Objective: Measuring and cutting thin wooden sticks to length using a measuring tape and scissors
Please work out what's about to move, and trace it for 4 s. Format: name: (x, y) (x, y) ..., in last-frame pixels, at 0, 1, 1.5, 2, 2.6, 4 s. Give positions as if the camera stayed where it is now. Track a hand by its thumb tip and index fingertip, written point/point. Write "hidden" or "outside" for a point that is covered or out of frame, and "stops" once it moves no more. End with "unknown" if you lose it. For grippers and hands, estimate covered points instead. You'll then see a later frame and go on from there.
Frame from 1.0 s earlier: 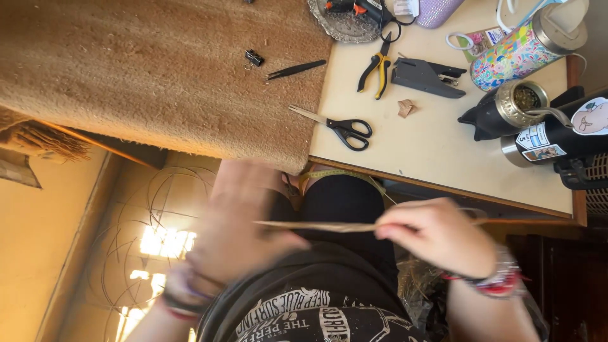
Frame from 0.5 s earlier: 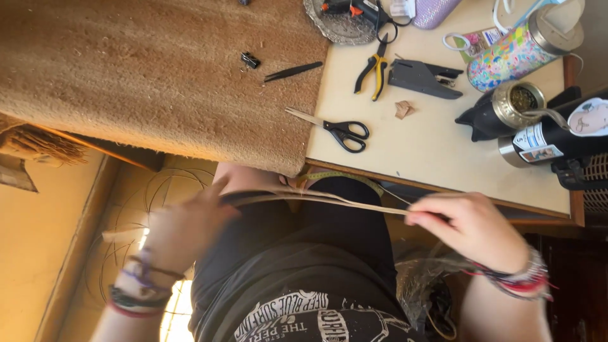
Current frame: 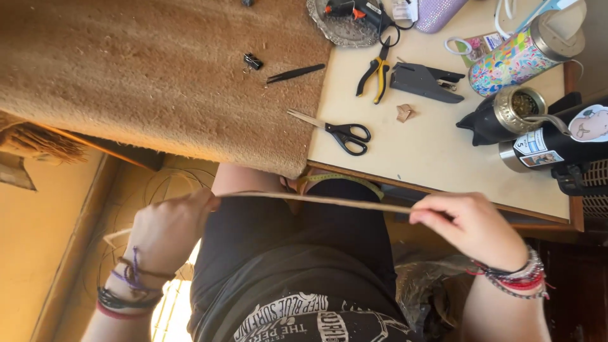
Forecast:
thin flexible wooden stick: (309, 199) (332, 228) (325, 218) (275, 193) (300, 225) (301, 178)
black-handled scissors: (335, 130) (335, 130) (335, 130) (332, 135) (314, 237) (321, 137)
left hand: (222, 211)/(217, 205) (325, 239)/(306, 239) (322, 232)/(320, 208) (266, 200)/(270, 223) (294, 229)/(299, 251) (296, 184)/(317, 179)
right hand: (412, 216)/(406, 218) (349, 228)/(349, 231) (334, 216)/(338, 221) (354, 149)/(346, 131) (322, 279)/(310, 249) (313, 208)/(300, 211)

